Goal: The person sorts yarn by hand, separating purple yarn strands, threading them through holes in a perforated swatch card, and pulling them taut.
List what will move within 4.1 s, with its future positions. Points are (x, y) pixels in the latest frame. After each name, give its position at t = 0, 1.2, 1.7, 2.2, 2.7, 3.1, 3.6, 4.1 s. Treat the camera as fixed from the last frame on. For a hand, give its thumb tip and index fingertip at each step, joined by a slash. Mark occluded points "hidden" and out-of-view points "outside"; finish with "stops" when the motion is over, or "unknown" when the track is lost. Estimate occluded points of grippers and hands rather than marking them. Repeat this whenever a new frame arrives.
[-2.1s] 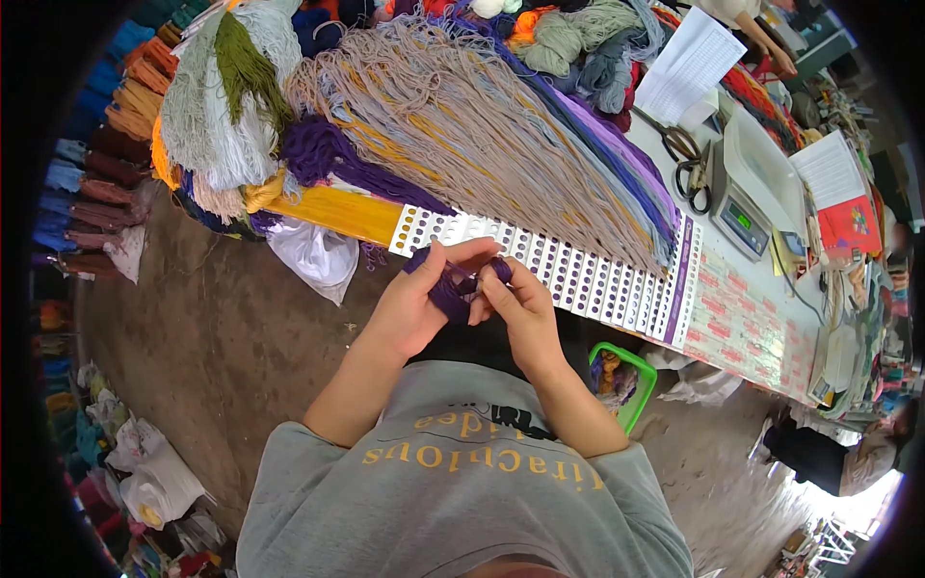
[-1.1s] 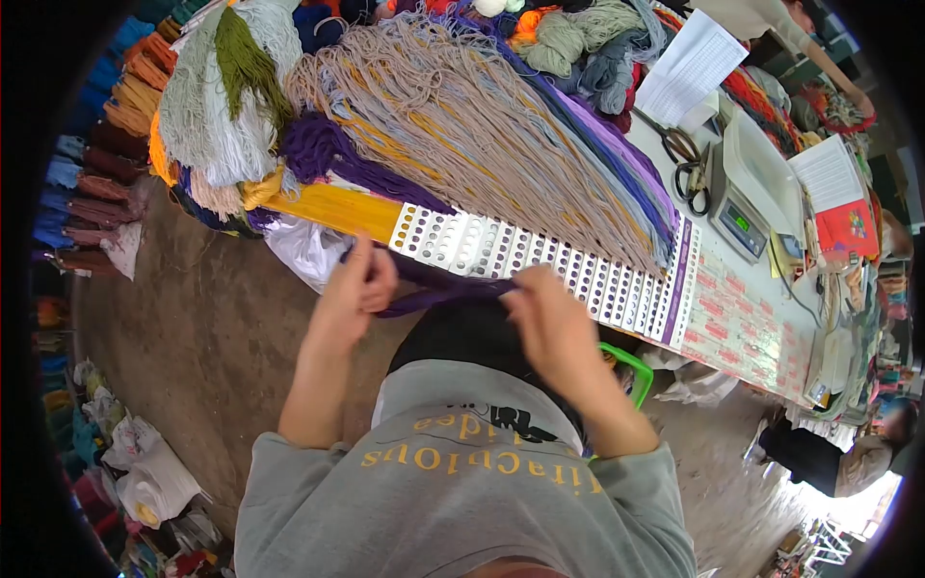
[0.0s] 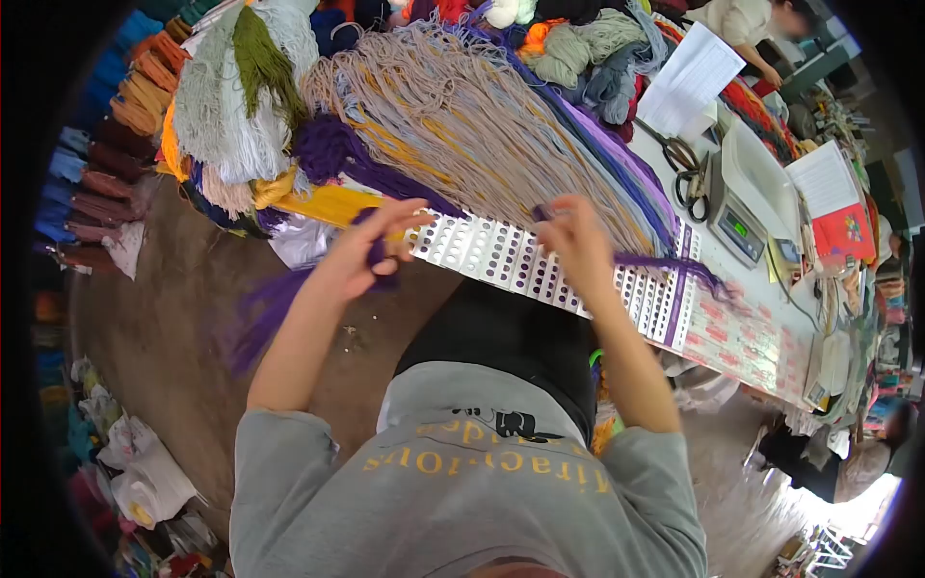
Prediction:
dark purple yarn bundle: (311, 277) (423, 240) (408, 241) (399, 233) (427, 205) (425, 211) (429, 208) (299, 164)
small bunch of purple yarn strands: (636, 260) (595, 259) (561, 257) (472, 208) (459, 205) (466, 210) (468, 213) (404, 177)
left hand: (388, 207)/(415, 209) (463, 204)/(461, 215) (443, 183)/(466, 172) (398, 159)/(410, 166) (468, 216)/(470, 206) (464, 213)/(469, 200) (461, 217)/(466, 208) (328, 110)/(323, 96)
right hand: (549, 226)/(555, 212) (493, 228)/(503, 219) (497, 227)/(505, 217) (487, 230)/(493, 223) (498, 228)/(510, 222) (479, 234)/(501, 220) stops

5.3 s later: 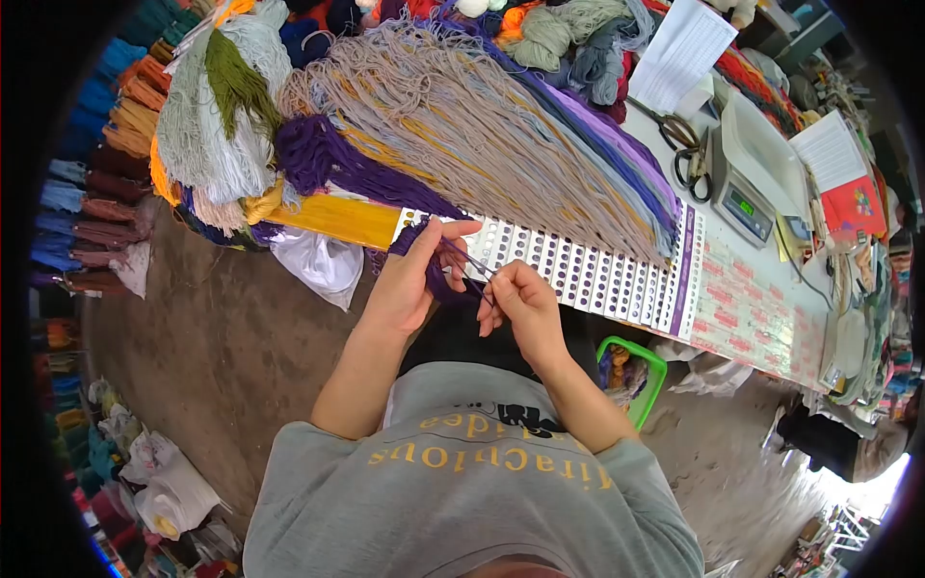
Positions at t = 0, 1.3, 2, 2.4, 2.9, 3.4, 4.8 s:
left hand: (434, 221)/(471, 228) (432, 224)/(472, 234) (434, 225)/(473, 236) (433, 225)/(475, 238) (432, 228)/(476, 261) (462, 251)/(506, 255) (421, 230)/(479, 243)
right hand: (499, 276)/(490, 291) (498, 282)/(491, 295) (500, 285)/(492, 295) (500, 284)/(495, 297) (487, 307)/(475, 328) (473, 289)/(476, 291) (495, 296)/(490, 307)

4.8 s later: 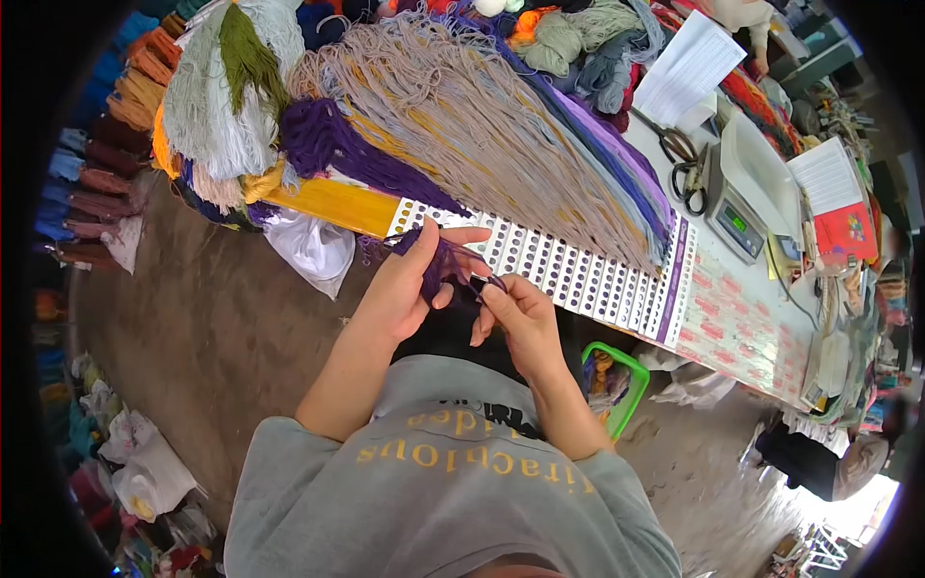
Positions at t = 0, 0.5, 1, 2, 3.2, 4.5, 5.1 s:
dark purple yarn bundle: (432, 263) (420, 266) (319, 289) (430, 254) (417, 245) (299, 171) (365, 169)
small bunch of purple yarn strands: (483, 282) (469, 286) (666, 267) (613, 274) (594, 267) (394, 173) (413, 182)
left hand: (424, 218)/(479, 236) (409, 228)/(453, 258) (232, 266)/(231, 284) (462, 201)/(473, 225) (452, 192)/(457, 203) (304, 93)/(312, 98) (400, 167)/(403, 158)
right hand: (492, 289)/(485, 300) (485, 299)/(489, 298) (871, 250)/(871, 263) (503, 224)/(505, 226) (498, 224)/(507, 217) (485, 232)/(506, 215) (485, 231)/(504, 218)

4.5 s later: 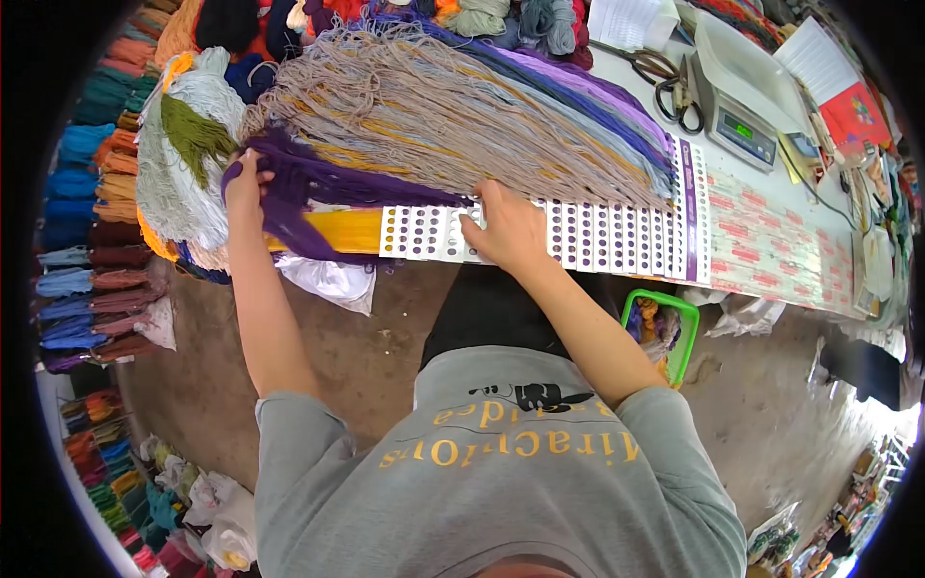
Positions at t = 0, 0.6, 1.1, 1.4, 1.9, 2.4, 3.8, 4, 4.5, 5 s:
dark purple yarn bundle: (277, 217) (335, 195) (316, 226) (340, 294) (460, 286) (439, 275) (432, 270) (432, 270) (449, 273) (455, 277)
left hand: (254, 147)/(265, 148) (368, 180)/(367, 171) (295, 180)/(319, 177) (313, 269)/(336, 262) (441, 244)/(490, 241) (430, 235)/(468, 230) (426, 236)/(469, 229) (426, 237)/(470, 235) (456, 254)/(503, 246) (457, 251)/(504, 243)
right hand: (468, 217)/(484, 193) (468, 216)/(483, 196) (470, 214)/(483, 199) (467, 264)/(470, 256) (490, 275)/(486, 280) (514, 264)/(506, 277) (505, 274)/(498, 289) (494, 292)/(484, 306) (481, 285)/(479, 281) (483, 284)/(490, 288)

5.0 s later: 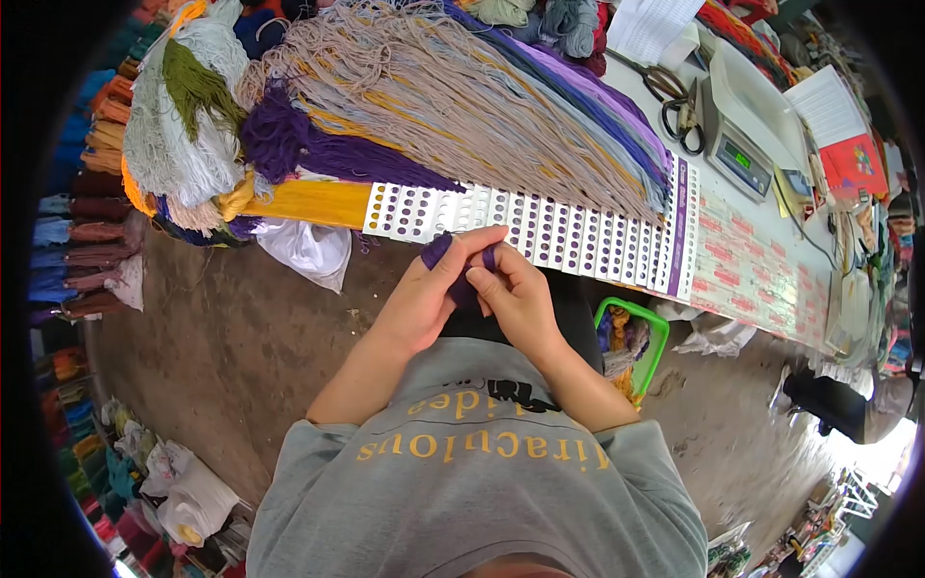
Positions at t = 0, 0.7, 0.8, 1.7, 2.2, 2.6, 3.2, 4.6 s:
dark purple yarn bundle: (445, 263) (430, 264) (430, 264) (423, 261) (421, 258) (420, 261) (361, 284) (429, 237)
small bunch of purple yarn strands: hidden (495, 252) (495, 252) (494, 251) (497, 251) (496, 251) (616, 244) (631, 226)
left hand: (453, 236)/(500, 234) (410, 221)/(463, 216) (410, 220)/(463, 215) (412, 220)/(461, 215) (409, 220)/(460, 221) (403, 218)/(460, 216) (258, 264)/(261, 283) (466, 185)/(475, 198)
right hand: (472, 273)/(479, 278) (508, 260)/(496, 280) (507, 260)/(497, 282) (507, 261)/(494, 285) (510, 259)/(497, 281) (503, 262)/(492, 280) (813, 230)/(798, 220) (500, 195)/(503, 193)

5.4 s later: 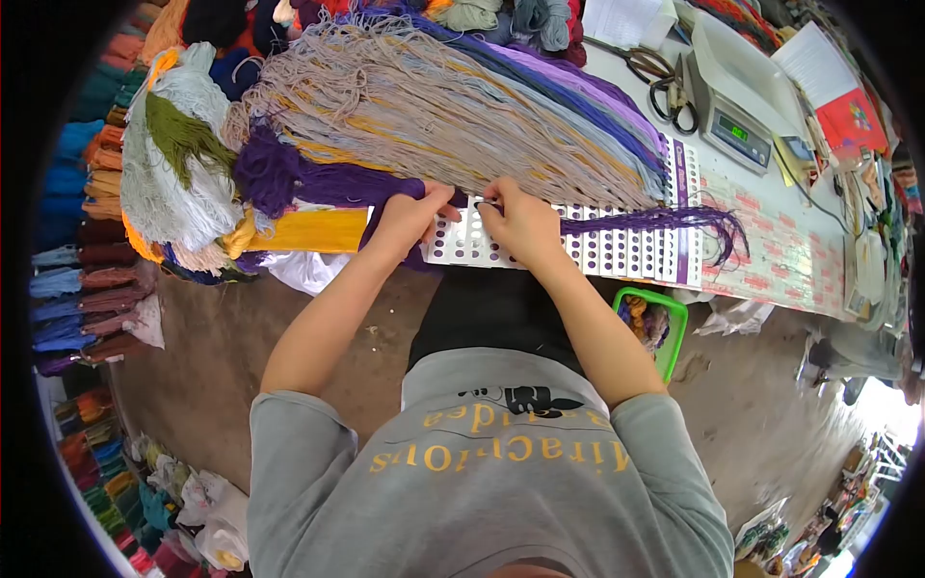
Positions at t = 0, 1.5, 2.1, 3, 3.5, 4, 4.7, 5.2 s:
dark purple yarn bundle: (387, 217) (401, 211) (396, 217) (205, 186) (108, 183) (146, 112) (376, 149) (437, 189)
small bunch of purple yarn strands: (622, 221) (440, 196) (449, 200) hidden hidden hidden hidden hidden
left hand: (447, 192)/(451, 201) (446, 202)/(444, 188) (446, 206)/(449, 196) (211, 117)/(203, 102) unknown

